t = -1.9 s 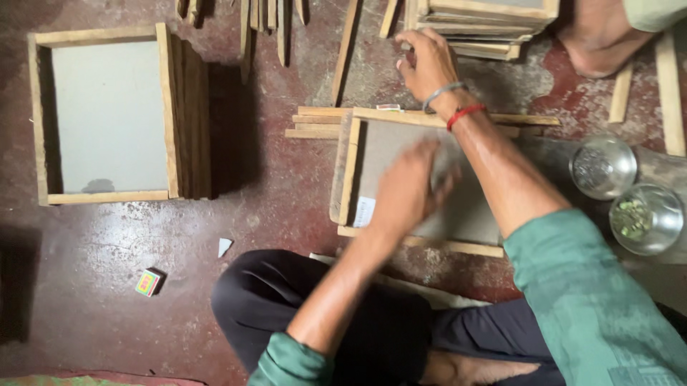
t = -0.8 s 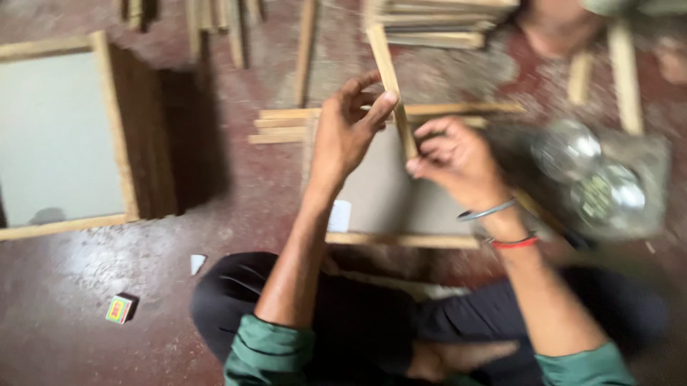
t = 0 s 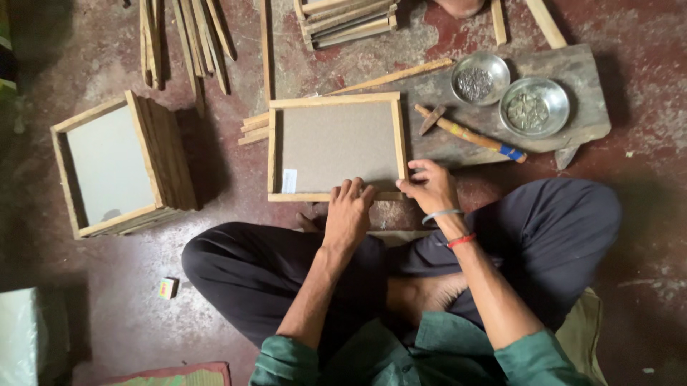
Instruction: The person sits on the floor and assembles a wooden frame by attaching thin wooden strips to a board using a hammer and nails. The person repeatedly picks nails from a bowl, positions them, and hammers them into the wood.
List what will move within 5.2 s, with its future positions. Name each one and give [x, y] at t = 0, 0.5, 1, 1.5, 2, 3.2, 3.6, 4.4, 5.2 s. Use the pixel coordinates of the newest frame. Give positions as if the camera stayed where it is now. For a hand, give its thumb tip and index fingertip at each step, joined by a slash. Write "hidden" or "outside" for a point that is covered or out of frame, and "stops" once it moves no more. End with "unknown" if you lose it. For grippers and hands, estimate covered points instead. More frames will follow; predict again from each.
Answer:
wood-grain board with wooden frame: [336, 147] [340, 139] [339, 137] [340, 136] [331, 134] [326, 131] [340, 117] [338, 97] [350, 99]
left hand: [365, 201]/[373, 187] [370, 194]/[378, 181] [382, 200]/[384, 174] [385, 197]/[388, 168] [374, 195]/[382, 170] [366, 188]/[378, 141] [348, 187]/[367, 148] [329, 181]/[342, 144] [316, 177]/[328, 147]
right hand: [398, 181]/[408, 165] [398, 174]/[404, 168] [393, 174]/[402, 169] [397, 176]/[403, 167] [416, 167]/[422, 140] [387, 169]/[389, 172] [379, 170]/[376, 177] [374, 162]/[374, 162] [404, 159]/[404, 143]

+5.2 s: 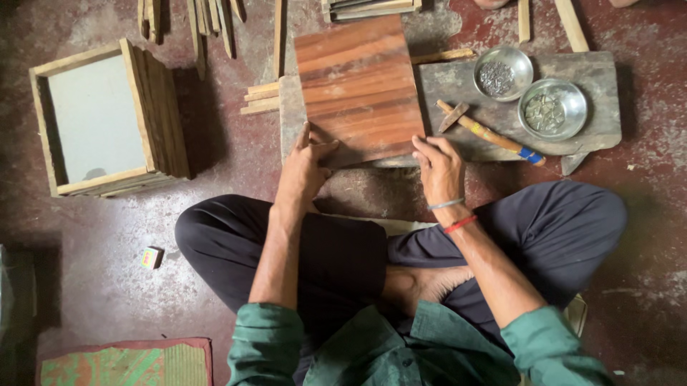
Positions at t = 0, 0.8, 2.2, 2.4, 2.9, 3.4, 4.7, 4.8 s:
left hand: [324, 172]/[336, 141] [323, 162]/[338, 138] [314, 167]/[324, 139] [315, 165]/[322, 139] [311, 165]/[319, 138] [325, 166]/[320, 136] stops
right hand: [415, 152]/[415, 136] [421, 154]/[418, 137] [428, 151]/[420, 134] [431, 150]/[419, 134] [424, 148]/[421, 135] stops

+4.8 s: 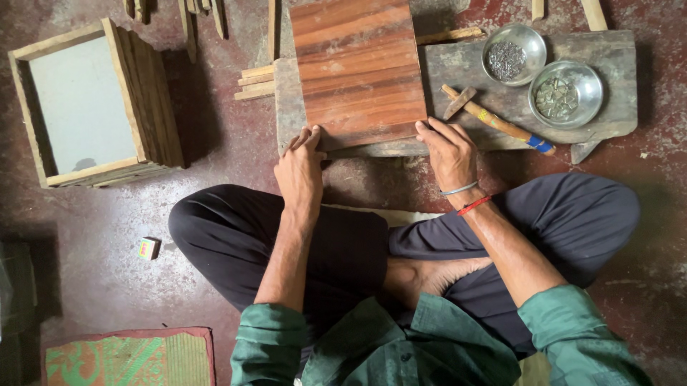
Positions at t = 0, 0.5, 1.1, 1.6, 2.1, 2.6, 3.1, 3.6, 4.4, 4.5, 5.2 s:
small nail: hidden hidden hidden hidden hidden hidden [429, 119] [436, 133] stops
left hand: [318, 156]/[315, 128] [368, 161]/[397, 126] [398, 167]/[407, 135] [402, 158]/[408, 137] [401, 153]/[406, 135] [406, 142]/[405, 140] [403, 144]/[406, 135] [402, 144]/[406, 134] [407, 143]/[404, 135] [406, 143]/[404, 136] [402, 151]/[411, 132]
right hand: [427, 137]/[418, 121] [425, 138]/[418, 121] [426, 142]/[424, 127] [505, 83]/[513, 75] [521, 75]/[523, 74] [462, 103]/[459, 100] [432, 123]/[430, 113] [437, 143]/[440, 129] [434, 140]/[438, 129] [434, 139]/[438, 129] [439, 136]/[442, 125]

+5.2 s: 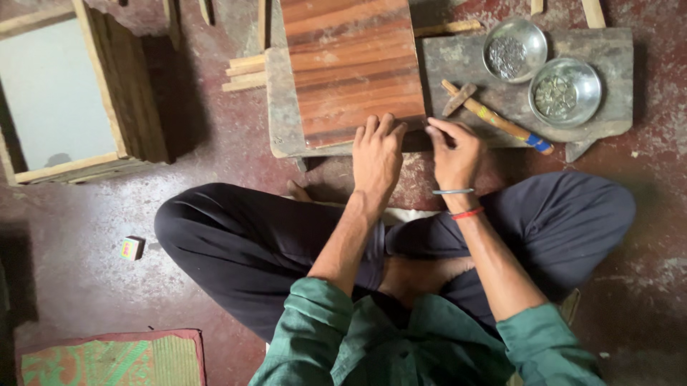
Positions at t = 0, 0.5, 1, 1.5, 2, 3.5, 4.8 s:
small nail: [428, 123] [413, 114] [414, 115] [411, 117] [413, 118] [415, 121] hidden
left hand: [393, 141]/[402, 121] [394, 140]/[403, 122] [398, 125]/[397, 119] [399, 126]/[403, 116] [403, 128]/[405, 117] [413, 127]/[408, 121] [414, 130]/[407, 128]
right hand: [430, 126]/[434, 114] [419, 117]/[419, 105] [420, 118]/[419, 97] [417, 118]/[418, 88] [418, 119]/[422, 90] [420, 121]/[436, 92] [463, 114]/[475, 87]

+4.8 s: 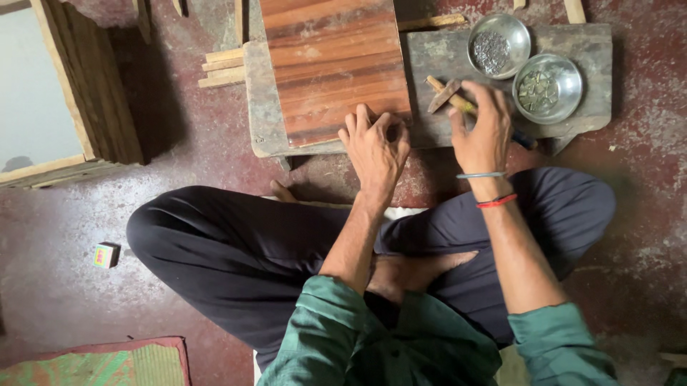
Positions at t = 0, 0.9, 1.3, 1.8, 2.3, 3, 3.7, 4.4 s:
hammer with wooden handle: [478, 113] [427, 127] [430, 121] [424, 123] [425, 125] [424, 127] [430, 122] [462, 156]
right hand: [451, 110]/[463, 83] [426, 122]/[430, 101] [432, 126]/[436, 103] [427, 127]/[430, 104] [426, 127]/[429, 103] [427, 126]/[428, 105] [431, 125]/[432, 102] [458, 136]/[457, 120]

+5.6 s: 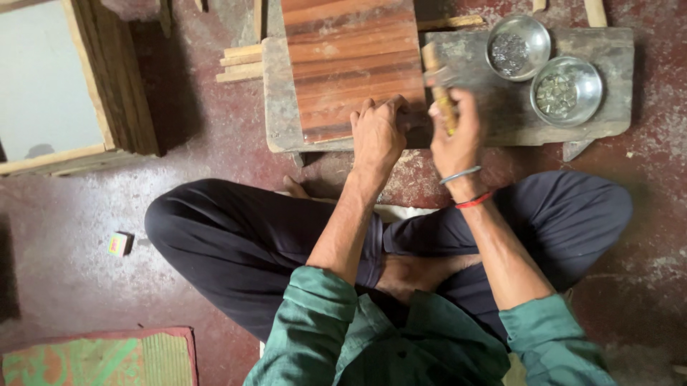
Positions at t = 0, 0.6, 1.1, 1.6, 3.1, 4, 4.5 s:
hammer with wooden handle: [443, 102] [425, 113] [433, 102] [467, 103] [467, 92] [468, 100] [468, 100]
left hand: [404, 122]/[405, 104] [405, 126]/[407, 110] stops
right hand: [434, 104]/[445, 93] [425, 119]/[430, 102] [416, 119]/[426, 97] [447, 111]/[462, 94] [448, 100]/[444, 94] [413, 118]/[414, 110] [425, 116]/[425, 110]

